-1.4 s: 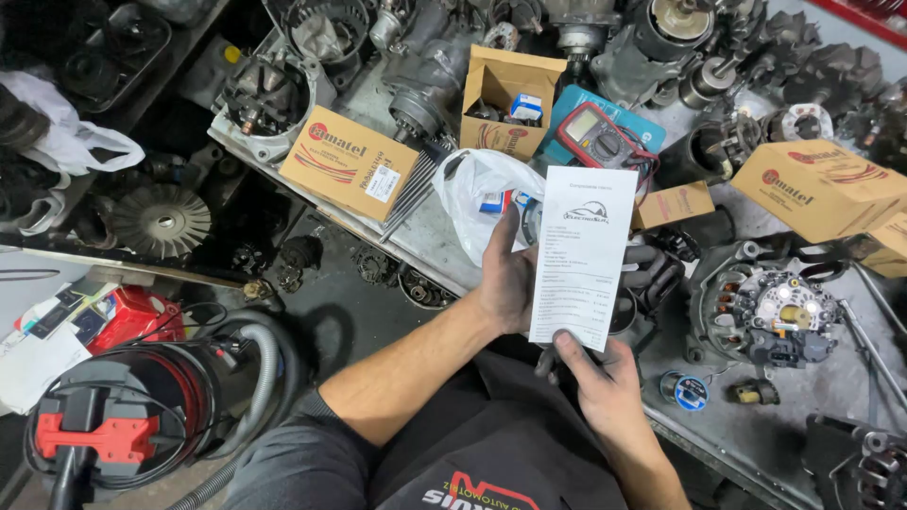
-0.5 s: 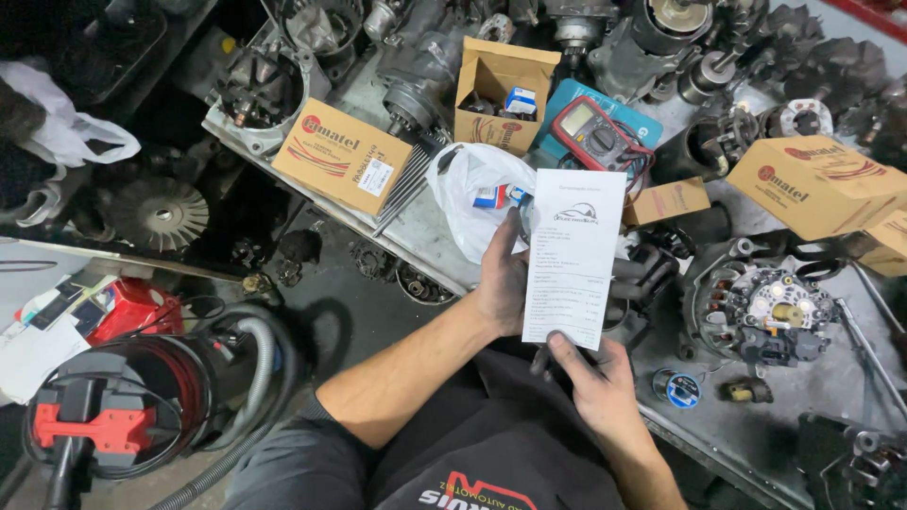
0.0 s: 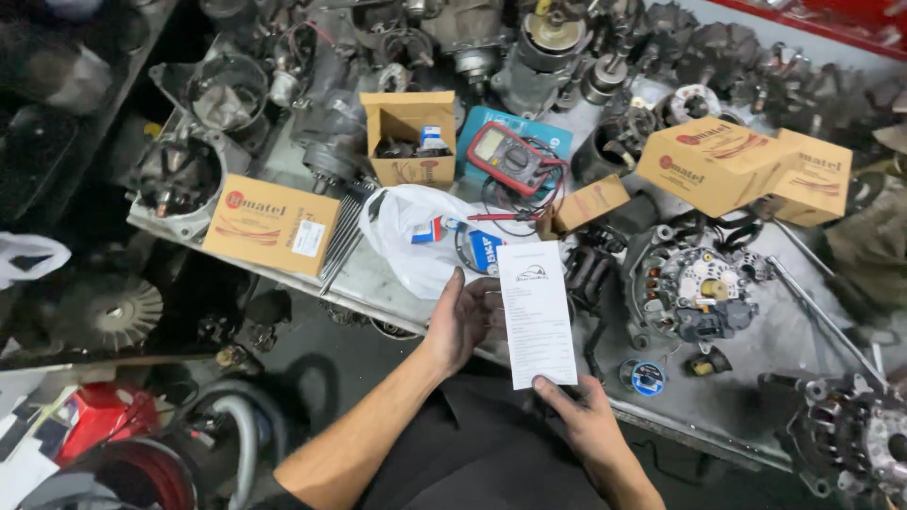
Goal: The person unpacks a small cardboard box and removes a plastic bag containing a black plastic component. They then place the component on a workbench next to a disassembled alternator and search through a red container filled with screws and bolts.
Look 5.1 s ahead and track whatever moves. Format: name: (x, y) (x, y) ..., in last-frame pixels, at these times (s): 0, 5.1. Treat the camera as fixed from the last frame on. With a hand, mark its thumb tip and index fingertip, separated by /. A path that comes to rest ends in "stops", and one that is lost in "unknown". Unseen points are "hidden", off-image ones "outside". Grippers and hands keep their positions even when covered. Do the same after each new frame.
right hand: (542, 380)/(540, 377) outside

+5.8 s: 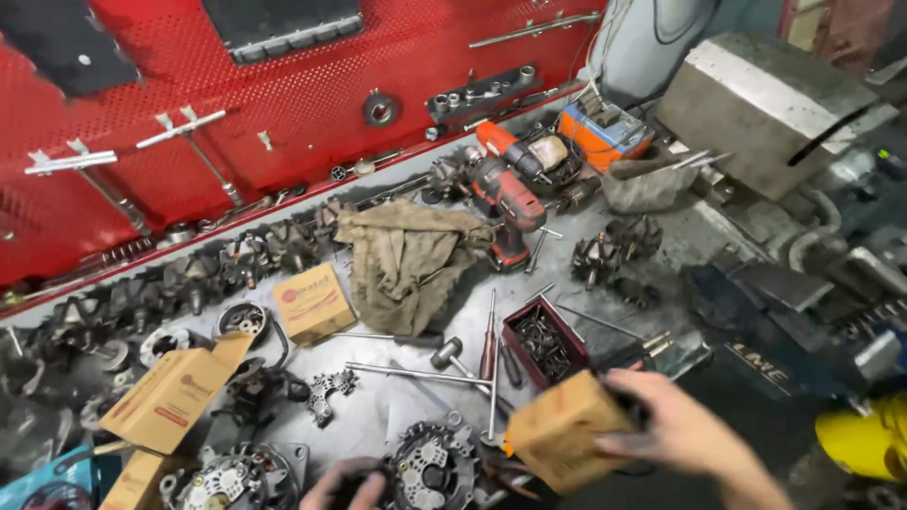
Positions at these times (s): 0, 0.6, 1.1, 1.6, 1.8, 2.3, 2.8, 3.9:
small closed cardboard box with white label: (570, 429) (632, 324) (705, 211) hidden hidden hidden hidden hidden
closed Amatel cardboard box: (313, 303) (313, 303) (313, 303) (313, 303) (313, 303) (313, 303) (313, 303) (336, 433)
dirty khaki rag: (408, 259) (408, 259) (408, 259) (408, 259) (408, 259) (387, 257) (436, 135) (445, 193)
right hand: (628, 418)/(637, 359) (684, 327)/(663, 324) (713, 218)/(747, 202) (628, 239)/(623, 209) (463, 297)/(436, 255) (420, 288)/(415, 262) (423, 148)/(415, 111) (374, 431)/(278, 414)

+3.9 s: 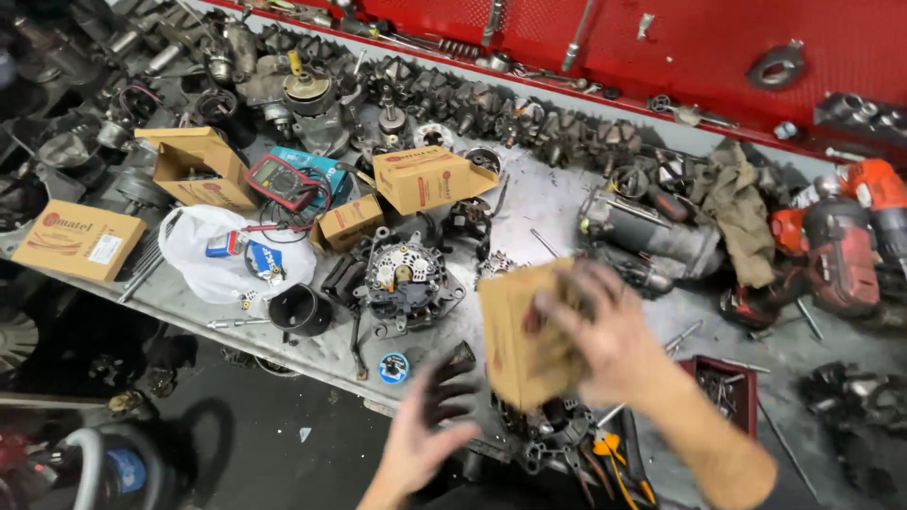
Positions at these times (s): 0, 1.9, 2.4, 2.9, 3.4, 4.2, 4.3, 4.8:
Amatel cardboard box with open flap: (428, 178) (428, 178) (456, 172) (480, 252) (555, 255) (599, 265) (572, 239) (497, 265)
small narrow Amatel cardboard box: (349, 221) (349, 221) (349, 221) (349, 221) (349, 221) (347, 199) (345, 206) (363, 283)
left hand: (474, 429)/(451, 362) (543, 350)/(535, 328) (438, 213)/(434, 159) (432, 290)/(393, 247) (367, 282)/(349, 250) (346, 208)/(319, 197) (333, 213)/(327, 210) (370, 301)/(364, 262)

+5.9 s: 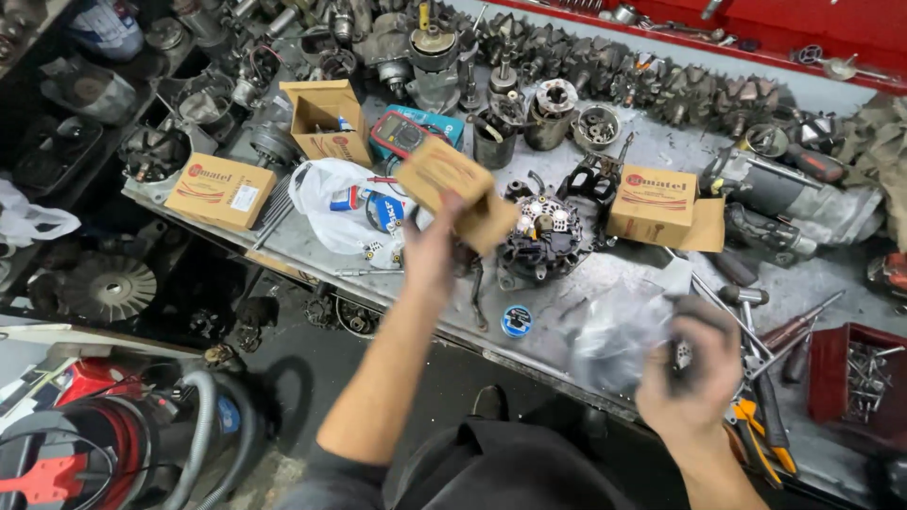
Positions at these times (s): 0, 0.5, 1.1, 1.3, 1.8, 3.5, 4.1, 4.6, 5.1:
small narrow Amatel cardboard box: (451, 187) (399, 166) stops
plastic bag with black component: (621, 337) (628, 342) (584, 358) (583, 349) (589, 411) hidden hidden (605, 429) (652, 446)
left hand: (445, 195)/(432, 191) (615, 373)/(614, 350) (565, 340)/(567, 335) (557, 335)/(557, 308) (607, 427)/(617, 399) unknown
right hand: (658, 336)/(670, 320) (669, 346)/(678, 325) (616, 368)/(621, 340) (624, 369)/(624, 359) (622, 379)/(633, 359) unknown

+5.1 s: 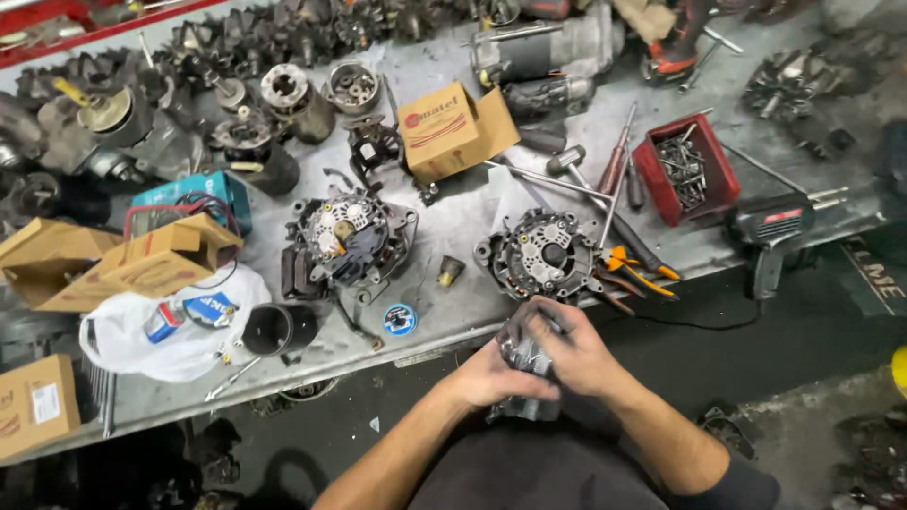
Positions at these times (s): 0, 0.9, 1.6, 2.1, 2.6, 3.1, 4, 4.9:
plastic bag with black component: (527, 361) (527, 373) (526, 338) (527, 338) (514, 341) (513, 352) (521, 357) (475, 355)
screwdriver with dark red handle: (618, 159) (618, 159) (618, 159) (618, 159) (618, 159) (618, 159) (618, 159) (618, 136)
left hand: (545, 395)/(554, 349) (539, 410)/(549, 377) (545, 392)/(539, 376) (542, 390)/(532, 380) (537, 397)/(530, 371) (539, 396)/(535, 363) (538, 406)/(533, 382) (475, 352)/(481, 343)
right hand: (526, 321)/(517, 320) (517, 363)/(508, 331) (516, 357)/(507, 302) (512, 344)/(511, 307) (514, 351)/(500, 307) (514, 343)/(497, 318) (508, 365)/(505, 341) (589, 164)/(604, 151)

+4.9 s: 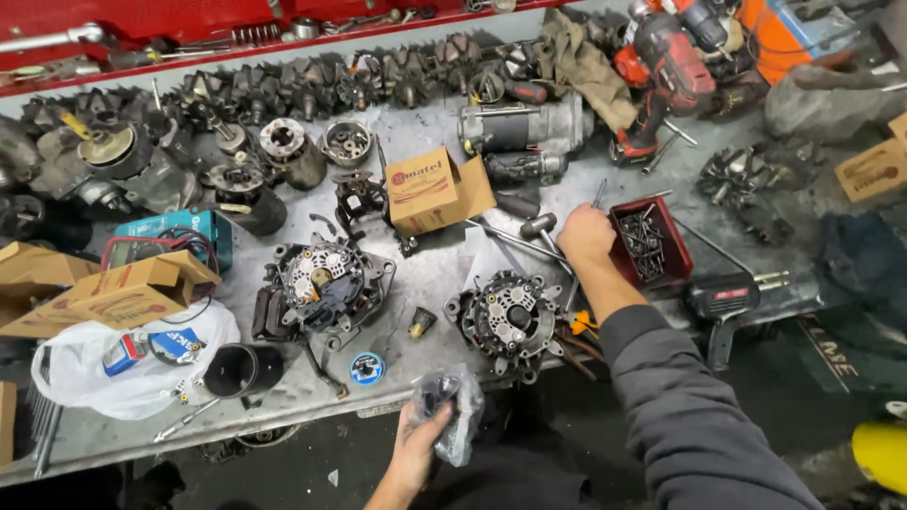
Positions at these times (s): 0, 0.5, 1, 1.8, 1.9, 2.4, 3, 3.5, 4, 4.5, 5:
plastic bag with black component: (448, 411) (433, 389) (427, 370) (434, 387) (424, 379) (410, 364) (400, 373) (418, 384) (423, 403) (461, 445) (462, 455)
screwdriver with dark red handle: (595, 205) (586, 185) (500, 395) (479, 402) (481, 409) (464, 403) (439, 413) (442, 422) (451, 432) (496, 457) (497, 461)
left hand: (448, 408)/(455, 398) (442, 384)/(433, 356) (421, 365)/(420, 336) (406, 383)/(414, 355) (399, 381)/(403, 347) (407, 378)/(397, 357) (385, 391)/(386, 370) (391, 407)/(385, 385) (430, 455)/(409, 379) (482, 472)/(472, 436) (477, 482)/(472, 451)
right hand: (568, 228)/(582, 217) (581, 215)/(602, 210) (557, 409)/(546, 381) (523, 418)/(517, 407) (530, 428)/(523, 409) (499, 417)/(492, 408) (477, 423)/(469, 435) (481, 425)/(475, 447) (488, 443)/(480, 442) (484, 487)/(485, 463) (488, 494)/(486, 471)

